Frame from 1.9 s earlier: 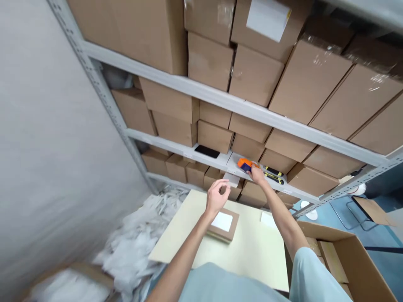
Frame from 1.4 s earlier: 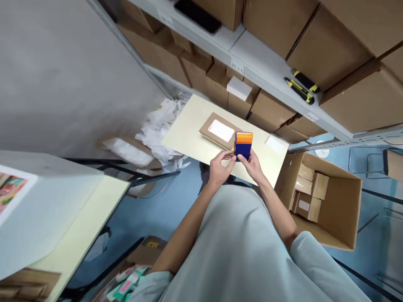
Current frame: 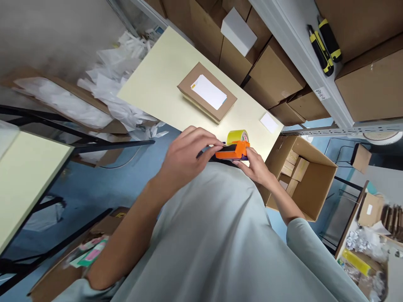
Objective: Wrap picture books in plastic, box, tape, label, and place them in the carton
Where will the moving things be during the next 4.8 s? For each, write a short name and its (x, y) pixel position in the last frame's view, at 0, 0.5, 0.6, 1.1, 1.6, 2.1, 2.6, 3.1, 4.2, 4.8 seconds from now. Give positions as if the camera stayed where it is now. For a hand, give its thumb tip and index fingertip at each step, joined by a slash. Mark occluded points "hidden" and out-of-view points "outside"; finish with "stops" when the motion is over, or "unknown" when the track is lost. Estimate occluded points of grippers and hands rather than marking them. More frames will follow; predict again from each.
orange and blue tape dispenser: (234, 148) (237, 156) (238, 155) (235, 134) (232, 130) (230, 131) (220, 135) (245, 158) (215, 129) (240, 152)
small flat cardboard box: (207, 93) (207, 93) (207, 93) (207, 93) (207, 93) (207, 93) (208, 91) (207, 98) (197, 109) (200, 113)
left hand: (220, 146)/(225, 150) (196, 159)/(207, 159) (196, 152)/(201, 154) (208, 122)/(207, 124) (206, 115)/(205, 116) (199, 112)/(201, 111) (216, 108)/(205, 103) (210, 110)/(203, 108) (197, 90)/(192, 97) (199, 92)/(195, 100)
right hand: (233, 163)/(233, 156) (238, 169)/(239, 165) (239, 167)/(241, 163) (231, 142)/(237, 140) (228, 137)/(233, 135) (227, 138)/(231, 136) (219, 141)/(219, 141) (244, 159)/(243, 162) (222, 135)/(216, 135) (244, 157)/(240, 155)

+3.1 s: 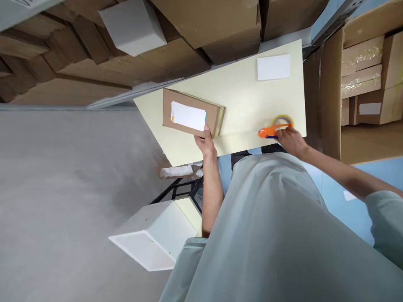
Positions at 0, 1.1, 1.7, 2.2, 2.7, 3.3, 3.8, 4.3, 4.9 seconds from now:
orange and blue tape dispenser: (276, 129) (225, 132) (266, 129) (233, 111) (231, 144) (230, 116) (214, 105) hidden hidden
small flat cardboard box: (192, 115) (198, 129) (203, 130) (206, 135) (192, 139) (193, 138) (182, 148) stops
left hand: (204, 123)/(201, 125) (179, 120)/(184, 128) (181, 121)/(187, 130) (187, 123)/(190, 128) (224, 139)/(220, 140) (223, 139)/(222, 139) (208, 133)/(209, 131) unknown
right hand: (274, 134)/(277, 135) (233, 135)/(230, 135) (273, 133)/(267, 132) (242, 116)/(237, 114) (236, 148)/(233, 147) (233, 125)/(228, 120) (214, 112)/(222, 102) unknown

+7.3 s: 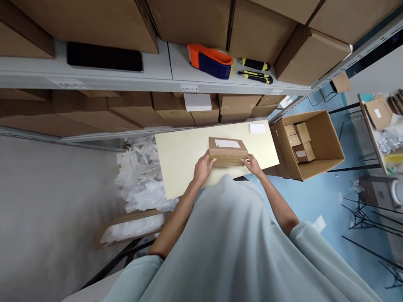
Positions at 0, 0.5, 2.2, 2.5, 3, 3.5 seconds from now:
small flat cardboard box: (227, 152) (230, 157) (226, 154) (245, 150) (258, 147) (258, 147)
left hand: (215, 160)/(213, 152) (216, 171)/(214, 161) (217, 152)/(213, 154) (231, 151)/(229, 151) (243, 153)/(243, 150) (246, 130)/(245, 130)
right hand: (241, 159)/(241, 159) (244, 169)/(242, 163) unknown

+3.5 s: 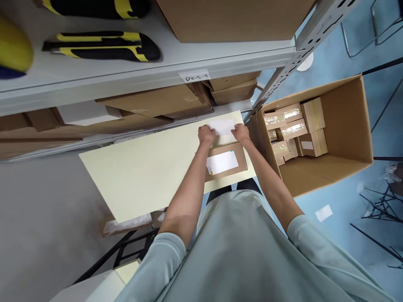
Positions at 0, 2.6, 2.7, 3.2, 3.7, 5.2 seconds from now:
white adhesive label: (222, 127) (198, 130) (198, 130) (200, 133) (187, 159) (243, 198)
left hand: (213, 130)/(212, 128) (187, 123)/(185, 135) (187, 124)/(185, 136) (188, 128)/(189, 139) (161, 159)/(170, 174) (230, 245)/(228, 239)
right hand: (232, 131)/(233, 132) (216, 138)/(212, 123) (215, 138)/(211, 123) (217, 137)/(213, 121) (213, 133)/(213, 122) (246, 187)/(248, 174)

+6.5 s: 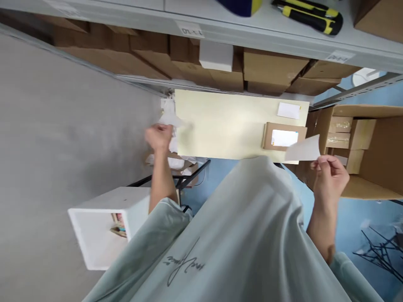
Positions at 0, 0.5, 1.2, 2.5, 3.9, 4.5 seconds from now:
white adhesive label: (303, 150) (288, 146) (297, 138) (282, 136) stops
right hand: (318, 157)/(317, 160) (302, 153)/(302, 156) (303, 154)/(298, 155) (296, 142)/(294, 142) (292, 135)/(293, 135) (290, 139)/(292, 129)

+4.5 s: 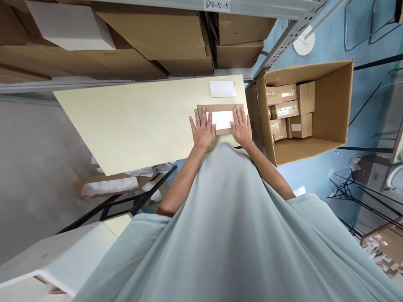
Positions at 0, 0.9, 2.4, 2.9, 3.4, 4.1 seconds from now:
small flat cardboard box: (220, 119) (218, 121) (267, 114) (264, 111) (282, 104) hidden
left hand: (218, 124)/(213, 111) (213, 131)/(209, 117) (263, 115)/(260, 114) (262, 114)/(258, 110) (268, 113)/(263, 110) outside/(82, 283)
right hand: (230, 121)/(232, 109) (233, 122)/(239, 111) (274, 115)/(275, 113) (265, 113)/(268, 104) unknown

